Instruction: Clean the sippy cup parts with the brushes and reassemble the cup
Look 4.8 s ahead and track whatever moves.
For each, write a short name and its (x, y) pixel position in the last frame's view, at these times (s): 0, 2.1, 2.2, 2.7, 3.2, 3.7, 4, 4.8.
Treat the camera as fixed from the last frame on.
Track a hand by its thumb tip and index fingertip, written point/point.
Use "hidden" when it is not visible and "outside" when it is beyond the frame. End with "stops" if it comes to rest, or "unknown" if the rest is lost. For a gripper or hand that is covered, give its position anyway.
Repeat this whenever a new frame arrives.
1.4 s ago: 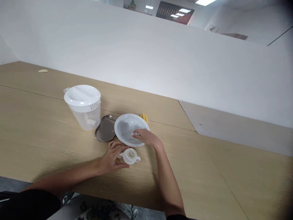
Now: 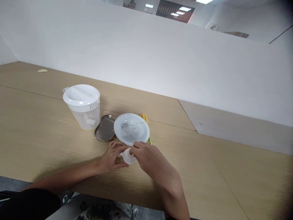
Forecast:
white screw collar ring: (130, 154) (150, 124) (147, 126) (135, 128) (134, 130) (131, 125) (127, 133) (128, 137)
clear silicone spout: hidden (155, 124) (152, 125) (140, 126) (139, 130) (144, 122) (142, 127) (138, 137)
right hand: (137, 154)/(133, 157) (160, 125)/(155, 123) (157, 125)/(152, 122) (142, 131)/(139, 123) (141, 129)/(138, 127) (142, 124)/(142, 120) (140, 130)/(141, 128) (142, 126)/(141, 122)

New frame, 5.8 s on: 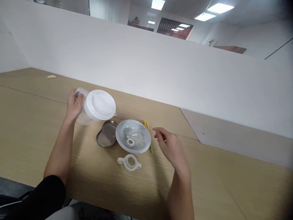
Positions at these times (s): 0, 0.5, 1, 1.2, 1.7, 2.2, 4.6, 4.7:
clear plastic pitcher with white lid: (96, 108) (107, 115) (111, 118) (111, 118) (111, 119) (110, 117) (91, 109) (91, 109)
left hand: (83, 92)/(83, 95) (102, 102)/(104, 100) (107, 105)/(110, 103) (109, 105)/(111, 104) (110, 105)/(112, 104) (106, 103)/(108, 101) (112, 111)/(114, 108) (127, 123)/(129, 121)
right hand: (157, 132)/(151, 132) (138, 146)/(137, 144) (144, 143)/(142, 142) (152, 142)/(149, 140) (153, 141)/(150, 138) (153, 141)/(150, 138) (151, 143)/(151, 146) (151, 144)/(149, 147)

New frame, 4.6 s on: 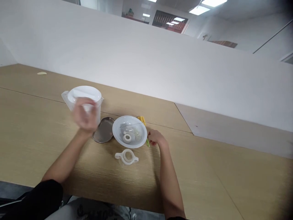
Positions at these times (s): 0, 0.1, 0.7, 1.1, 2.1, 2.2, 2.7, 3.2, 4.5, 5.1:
yellow sponge brush with green handle: (143, 121) (144, 121) (160, 120) (151, 118) (136, 119) (136, 119) (136, 118) (140, 116) (144, 116) (147, 116)
clear plastic dome cap: (125, 128) (125, 128) (125, 128) (125, 128) (125, 128) (125, 128) (125, 128) (125, 128) (125, 128) (124, 113)
thin straw with white weighted end: hidden hidden hidden (134, 128) (128, 109) (129, 110) (128, 110) (122, 108) hidden (103, 127)
left hand: (107, 107)/(110, 104) (123, 119)/(126, 117) (134, 135)/(133, 136) (132, 126)/(134, 127) (126, 110)/(125, 115) (126, 111)/(126, 115) (128, 112)/(127, 117) (122, 109)/(121, 109) (114, 119)/(113, 123) (130, 131)/(135, 122)
right hand: (148, 138)/(147, 141) (148, 139)/(146, 141) (161, 136)/(160, 137) (155, 135)/(152, 136) (142, 138)/(138, 137) (142, 137)/(138, 136) (142, 137)/(136, 134) (146, 134)/(140, 129) (150, 133)/(144, 127) (151, 132)/(147, 127)

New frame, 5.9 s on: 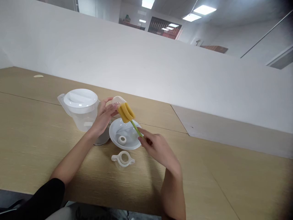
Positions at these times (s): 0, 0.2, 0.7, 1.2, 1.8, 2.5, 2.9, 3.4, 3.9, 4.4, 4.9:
yellow sponge brush with green handle: (131, 120) (130, 119) (126, 117) (131, 120) (139, 117) (140, 117) (139, 118) (139, 119) (140, 119) (135, 122) (141, 120)
clear silicone spout: (134, 136) (134, 136) (134, 136) (134, 136) (134, 136) (134, 136) (131, 130) (127, 123) (123, 115) (122, 114) (102, 138)
clear plastic dome cap: (119, 103) (123, 110) (116, 112) (111, 111) (106, 129) stops
left hand: (117, 106)/(114, 98) (123, 114)/(123, 102) (120, 118)/(115, 108) (113, 117)/(111, 105) (103, 129)/(109, 124) (109, 122)/(112, 119) (128, 140)/(132, 138) (132, 139)/(134, 137) (126, 117)/(122, 114) (123, 113)/(118, 113) (104, 137)/(105, 133)
right hand: (140, 137)/(134, 128) (140, 134)/(134, 126) (140, 129)/(134, 121) (145, 130)/(139, 124) (151, 128)/(145, 127) (152, 129)/(146, 126) (152, 129)/(145, 126) (152, 130)/(145, 128) (152, 131)/(146, 130) (149, 133)/(141, 128) (154, 133)/(147, 128)

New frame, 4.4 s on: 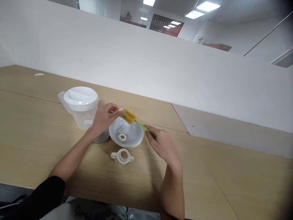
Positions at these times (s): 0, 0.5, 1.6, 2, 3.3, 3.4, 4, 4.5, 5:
yellow sponge brush with green handle: (135, 120) (137, 118) (131, 118) (133, 116) (139, 112) (140, 112) (146, 111) (138, 106) (135, 115)
clear sippy cup body with white handles: (123, 157) (123, 157) (123, 157) (123, 157) (123, 157) (123, 157) (127, 152) (128, 123) (115, 112)
white screw collar ring: (122, 137) (122, 137) (121, 106) (116, 105) (104, 136) stops
clear silicone spout: (121, 112) (102, 136) (103, 137) (103, 137) hidden hidden hidden hidden hidden
left hand: (122, 111)/(118, 111) (104, 135)/(105, 131) (122, 111)/(118, 101) (117, 113)/(115, 97) unknown
right hand: (148, 131)/(141, 126) (154, 131)/(147, 126) (143, 131)/(135, 126) (147, 127)/(141, 122) (152, 127)/(147, 122) (152, 127)/(148, 122) (156, 126)/(152, 122) (141, 119)/(136, 121) (147, 127)/(139, 126)

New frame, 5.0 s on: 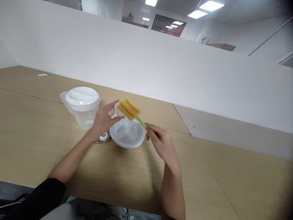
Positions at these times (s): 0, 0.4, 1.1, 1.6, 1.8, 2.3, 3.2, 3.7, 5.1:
yellow sponge brush with green handle: (136, 116) (135, 122) (132, 120) (158, 123) (156, 123) (144, 140) stops
clear sippy cup body with white handles: (116, 112) (116, 112) (121, 114) (117, 113) (124, 120) (132, 139) (130, 157) (126, 155) (126, 155)
left hand: (123, 116)/(119, 102) (121, 117)/(127, 107) (126, 122)/(131, 112) (120, 117)/(127, 114) (126, 125)/(133, 122) (137, 149)/(142, 124) (128, 163)/(136, 156) (132, 161)/(141, 145) unknown
right hand: (148, 128)/(140, 127) (148, 134)/(141, 135) (143, 130)/(142, 132) (172, 129)/(173, 134) (165, 127)/(164, 131) (148, 132)/(147, 135) (144, 127)/(141, 125) (133, 128)/(130, 128) (131, 130)/(126, 129)

